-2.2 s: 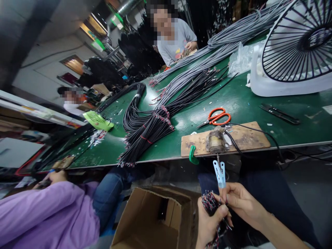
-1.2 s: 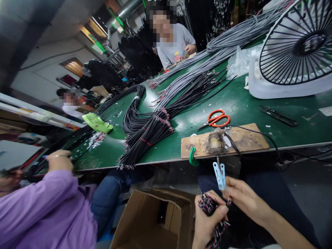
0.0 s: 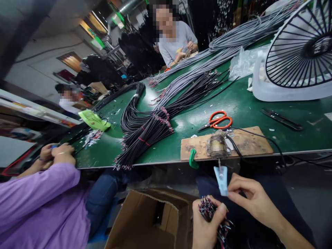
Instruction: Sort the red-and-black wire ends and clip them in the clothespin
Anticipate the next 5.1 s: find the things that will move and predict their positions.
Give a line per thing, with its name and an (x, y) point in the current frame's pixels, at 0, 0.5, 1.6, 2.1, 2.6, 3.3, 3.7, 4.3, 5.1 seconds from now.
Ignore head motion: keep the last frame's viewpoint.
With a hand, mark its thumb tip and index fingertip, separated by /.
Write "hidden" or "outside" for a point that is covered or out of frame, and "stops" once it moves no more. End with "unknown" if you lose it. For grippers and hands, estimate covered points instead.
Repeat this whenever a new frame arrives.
left hand: (223, 204)/(218, 210) (224, 205)/(219, 211) (225, 207)/(221, 212) (227, 207)/(223, 212) (224, 206)/(224, 214) (224, 207)/(224, 216) (225, 206)/(223, 216) (223, 205)/(222, 216) (223, 203)/(221, 214)
right hand: (225, 193)/(227, 199) (227, 200)/(230, 211) (230, 202)/(232, 215) (226, 201)/(228, 211) (225, 198)/(226, 206) (226, 198)/(228, 210) (225, 198)/(224, 198) (228, 202)/(223, 200) (226, 199)/(226, 210)

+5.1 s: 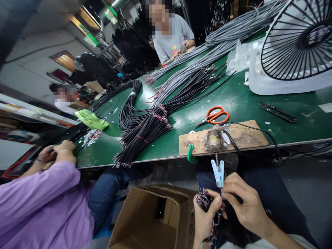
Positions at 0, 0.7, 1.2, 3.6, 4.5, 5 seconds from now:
bundle of black cables with red and white wire ends: (207, 207) (204, 206) (205, 199) (210, 211) (205, 198) (206, 203)
left hand: (221, 195)/(219, 205) (220, 195)/(220, 197) (221, 189)/(220, 197) (223, 209)/(219, 210) (222, 191)/(218, 195) (220, 196)/(219, 206)
right hand: (224, 191)/(224, 200) (218, 164)/(212, 176) (219, 163)/(214, 179) (223, 204)/(223, 209) (219, 162)/(212, 172) (225, 179)/(223, 183)

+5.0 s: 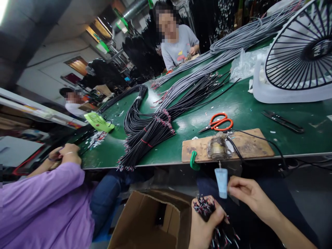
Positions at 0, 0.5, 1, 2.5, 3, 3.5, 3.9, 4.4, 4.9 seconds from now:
bundle of black cables with red and white wire ends: (209, 214) (212, 221) (213, 222) (215, 220) (212, 219) (208, 222) (208, 210) (210, 216) (212, 219)
right hand: (228, 188)/(226, 193) (230, 203)/(233, 214) (234, 206)/(231, 210) (231, 206)/(227, 204) (227, 208)/(226, 208) (222, 177)/(223, 185) (222, 170)/(217, 185) (225, 191)/(224, 196) (227, 203)/(228, 210)

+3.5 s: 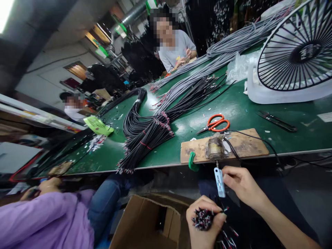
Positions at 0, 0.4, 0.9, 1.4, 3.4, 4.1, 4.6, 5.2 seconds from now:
bundle of black cables with red and white wire ends: (206, 222) (206, 210) (209, 216) (211, 219) (210, 216) (205, 211) (205, 212) (213, 218)
left hand: (224, 212)/(221, 215) (222, 200)/(220, 204) (221, 210)/(219, 217) (224, 212)/(220, 215) unknown
right hand: (219, 176)/(221, 185) (219, 170)/(215, 185) (223, 191)/(223, 196) (225, 202)/(227, 210) (229, 212)/(230, 219) (221, 171)/(214, 186) (226, 173)/(219, 185) (225, 196)/(228, 206)

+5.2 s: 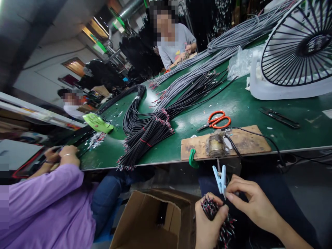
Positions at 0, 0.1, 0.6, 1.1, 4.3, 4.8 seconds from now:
left hand: (228, 205)/(220, 208) (224, 204)/(218, 208) (225, 203)/(221, 208) (227, 201)/(224, 209) (222, 199)/(221, 211) (225, 207)/(223, 210)
right hand: (225, 192)/(228, 202) (227, 193)/(229, 203) (227, 198)/(228, 201) (227, 197)/(229, 205) (227, 195)/(228, 203) (223, 170)/(219, 181)

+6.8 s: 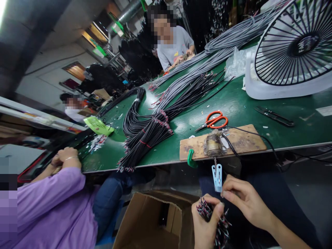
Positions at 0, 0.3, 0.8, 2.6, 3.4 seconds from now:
bundle of black cables with red and white wire ends: (209, 214) (207, 215) (207, 215) (218, 214) (214, 218)
right hand: (222, 193)/(223, 201) (223, 193)/(222, 202) (222, 201)/(218, 199) (217, 200)/(217, 204) (225, 199)/(227, 208)

